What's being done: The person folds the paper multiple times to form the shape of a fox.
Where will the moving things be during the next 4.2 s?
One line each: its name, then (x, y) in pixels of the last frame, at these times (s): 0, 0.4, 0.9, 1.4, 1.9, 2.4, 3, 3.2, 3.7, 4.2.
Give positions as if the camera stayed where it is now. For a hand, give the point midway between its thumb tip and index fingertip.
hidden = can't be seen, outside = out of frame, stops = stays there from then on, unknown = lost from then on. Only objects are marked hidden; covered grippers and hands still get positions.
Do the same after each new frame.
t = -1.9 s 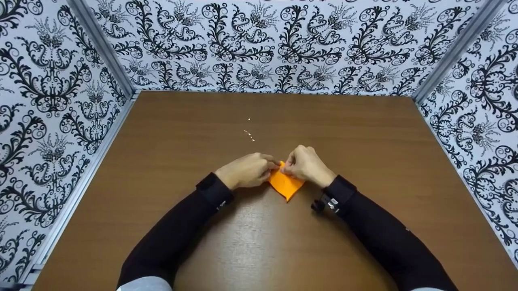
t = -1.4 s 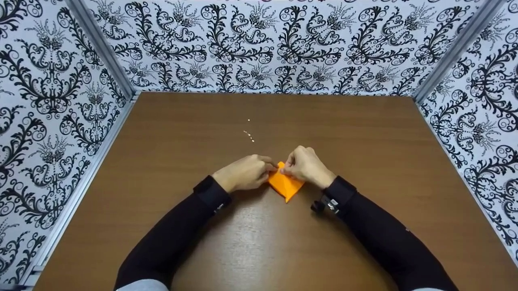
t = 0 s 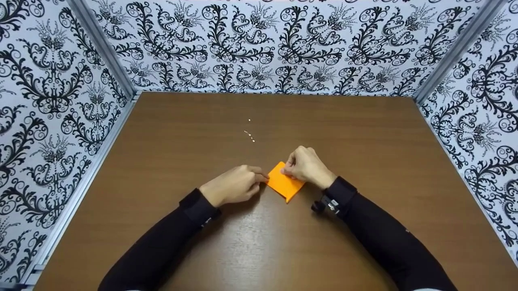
left hand: (265, 185) (262, 190) (261, 190) (263, 192) (284, 202) (286, 206) stops

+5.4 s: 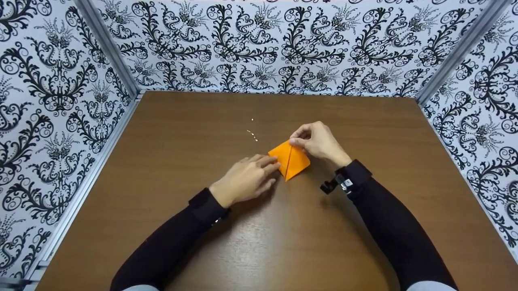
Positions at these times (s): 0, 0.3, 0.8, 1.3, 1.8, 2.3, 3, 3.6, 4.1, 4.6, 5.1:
orange folded paper: (289, 159) (290, 151) (290, 139) (288, 137) (286, 137) (284, 149) (282, 159) stops
left hand: (279, 174) (276, 163) (266, 147) (261, 147) stops
right hand: (292, 143) (295, 136) (297, 129) (295, 132) (294, 139) (290, 156) (285, 177) (289, 169) (295, 158) (295, 158) (294, 163)

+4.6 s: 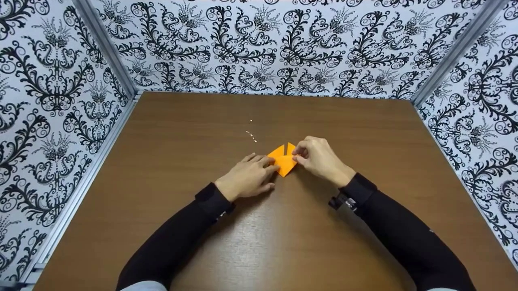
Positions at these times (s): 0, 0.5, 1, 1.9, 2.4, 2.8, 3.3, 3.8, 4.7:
right hand: (294, 159) (293, 163) (286, 175) (297, 166) (304, 159) (305, 158) (297, 161) (288, 170) (288, 171)

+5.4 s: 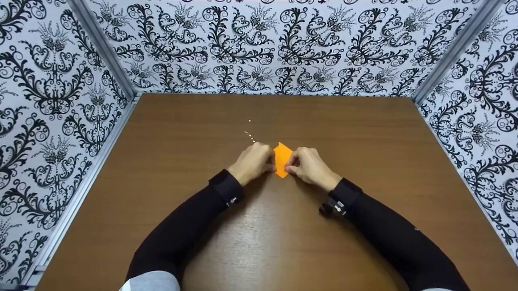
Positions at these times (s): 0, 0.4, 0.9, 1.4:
left hand: (276, 170) (267, 163) (258, 157) (253, 151)

